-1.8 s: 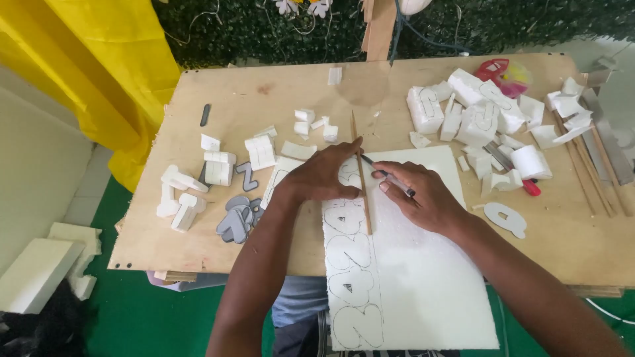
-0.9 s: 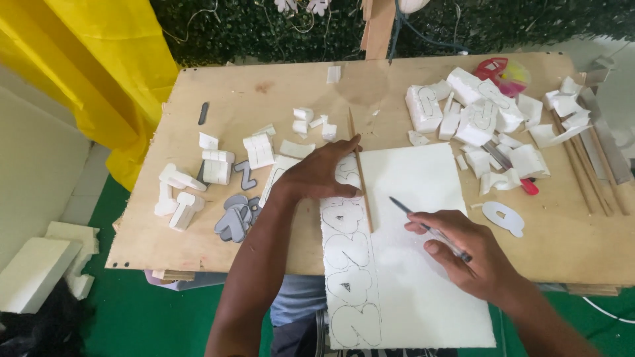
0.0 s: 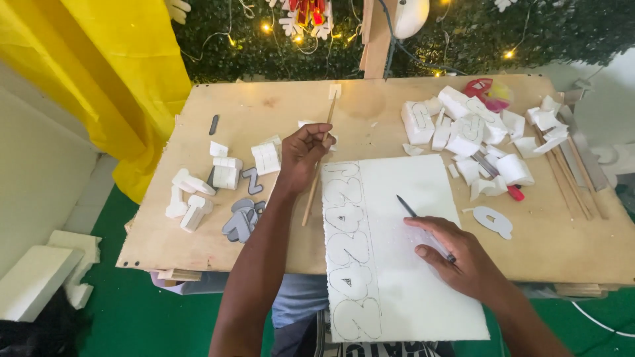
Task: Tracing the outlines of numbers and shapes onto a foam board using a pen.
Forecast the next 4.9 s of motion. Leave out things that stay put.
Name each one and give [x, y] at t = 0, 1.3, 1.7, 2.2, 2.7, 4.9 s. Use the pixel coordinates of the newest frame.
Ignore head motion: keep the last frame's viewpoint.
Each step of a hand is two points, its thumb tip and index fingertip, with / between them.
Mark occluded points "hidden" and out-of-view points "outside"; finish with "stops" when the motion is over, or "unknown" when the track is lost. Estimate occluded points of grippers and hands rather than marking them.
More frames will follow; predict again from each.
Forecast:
black ballpoint pen: [426, 228] [426, 225] [436, 228] [457, 227] [482, 237] [492, 151]
thin wooden stick: [319, 159] [346, 159] [364, 173] [421, 193] [446, 185] [475, 117]
left hand: [327, 143]/[331, 129] [346, 141]/[348, 135] [365, 160]/[361, 156] [399, 205]/[390, 184] [394, 188]/[380, 157] unknown
right hand: [420, 248]/[407, 223] [417, 248]/[408, 221] [430, 246]/[416, 223] [441, 241]/[440, 225] [463, 243]/[461, 232] [472, 151]/[474, 142]

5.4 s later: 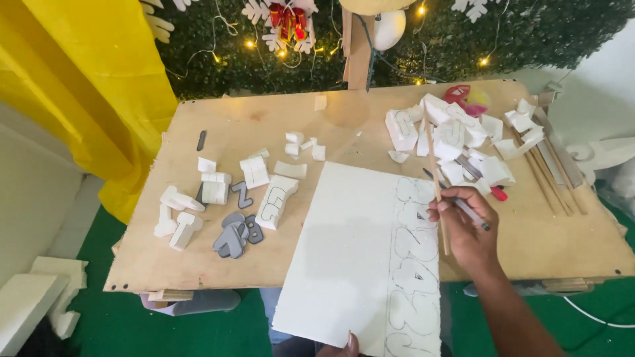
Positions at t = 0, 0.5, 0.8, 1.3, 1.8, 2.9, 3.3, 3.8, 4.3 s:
white foam board with traced numbers: hidden [363, 259] [364, 261] [399, 266] [374, 274] [380, 278] [377, 268] stops
black ballpoint pen: [457, 199] [441, 198] [448, 206] [468, 200] [431, 202] [414, 220] [410, 222] [412, 225] [411, 229]
thin wooden stick: [435, 178] [417, 176] [423, 187] [447, 182] [404, 185] [375, 198] [374, 201] [374, 206] [375, 216]
right hand: [441, 208]/[438, 197] [427, 204]/[425, 195] [432, 208]/[427, 201] [456, 204]/[452, 195] [416, 207]/[409, 198] [398, 232]/[396, 220] [392, 238]/[396, 224] [396, 239]/[395, 228] [398, 249]/[397, 228]

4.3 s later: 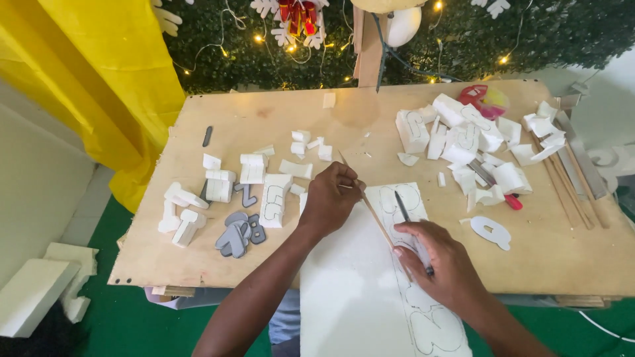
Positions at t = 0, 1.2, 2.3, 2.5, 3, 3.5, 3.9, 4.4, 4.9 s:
black ballpoint pen: [413, 232] [393, 253] [402, 259] [402, 259] [406, 255] [398, 265] [394, 264] [407, 247] [406, 248]
thin wooden stick: [376, 217] [366, 209] [369, 205] stops
right hand: [399, 252]/[398, 230] [381, 271]/[380, 253] [389, 271]/[385, 254] [389, 270]/[384, 253] [393, 268]/[389, 250] [387, 277]/[382, 259] [383, 279]/[379, 262] [396, 262]/[389, 247] [394, 263]/[389, 247]

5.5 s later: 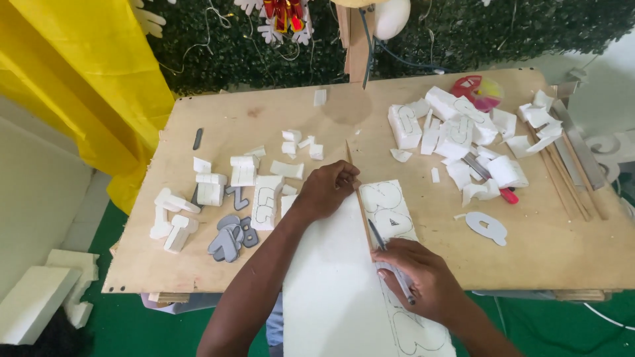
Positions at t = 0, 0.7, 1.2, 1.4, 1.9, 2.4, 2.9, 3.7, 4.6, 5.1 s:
black ballpoint pen: [391, 261] [390, 261] [392, 258] [396, 256] [405, 242] [395, 211] [384, 208] [383, 213] [384, 207] [410, 238]
right hand: [381, 273]/[375, 257] [382, 272]/[374, 259] [384, 270]/[374, 254] [388, 266]/[377, 253] [400, 252]/[387, 233] [391, 217]/[378, 199] [380, 217]/[371, 201] [380, 221]/[370, 208] [381, 215]/[372, 201] [406, 244]/[394, 231]

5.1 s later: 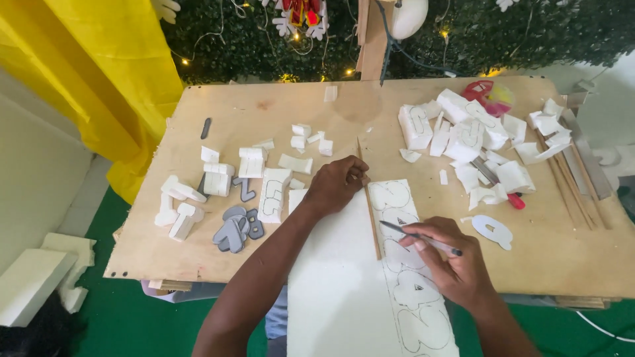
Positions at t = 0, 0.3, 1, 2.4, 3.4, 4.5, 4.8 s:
white foam board with traced numbers: [365, 274] [365, 274] [365, 274] [370, 284] [354, 267] [380, 221] [382, 226]
black ballpoint pen: [421, 237] [463, 230] [445, 248] [510, 243] [591, 245] [507, 235] [509, 239]
thin wooden stick: [368, 198] [355, 186] [407, 221] [471, 233] [557, 220] [551, 224] [551, 224]
left hand: [363, 180]/[365, 172] [352, 168]/[356, 156] [406, 219]/[399, 214] [351, 225]/[337, 167] [320, 194]/[314, 173] [288, 226]/[293, 215] [291, 233]/[287, 210]
right hand: [416, 243]/[404, 230] [463, 235]/[450, 219] [417, 263]/[417, 245] [487, 253]/[498, 239] [571, 241]/[581, 235] [482, 251]/[492, 229] [486, 254]/[496, 232]

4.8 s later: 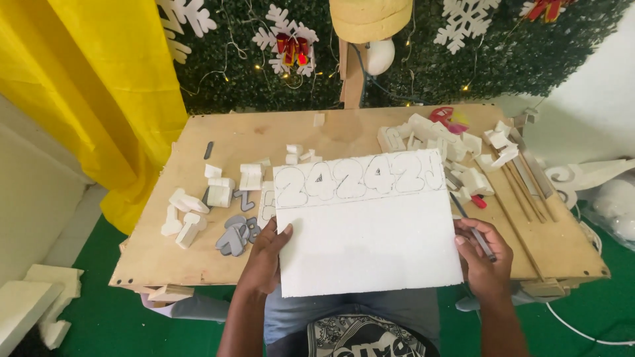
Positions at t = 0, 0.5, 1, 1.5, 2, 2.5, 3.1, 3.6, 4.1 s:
white foam board with traced numbers: [367, 223] [366, 224] [367, 227] [367, 230] [366, 233] [368, 236] [371, 242] [372, 254] [374, 248]
black ballpoint pen: [472, 227] [471, 226] [472, 226] [480, 233] [481, 236] [483, 238] [519, 232] [438, 221] [441, 232]
left hand: [289, 227]/[284, 214] [276, 222]/[278, 219] [277, 224]/[295, 214] [276, 227]/[290, 215] [276, 227]/[289, 216] [278, 229]/[291, 218] [285, 232]/[299, 217] [297, 242]/[292, 210] [345, 196]/[336, 185]
right hand: [456, 241]/[462, 223] [456, 238]/[461, 221] [459, 239]/[463, 224] [468, 243]/[469, 230] [469, 246]/[470, 231] [471, 247]/[472, 232] [510, 234]/[511, 228] [439, 226]/[428, 203] [439, 228]/[420, 223]

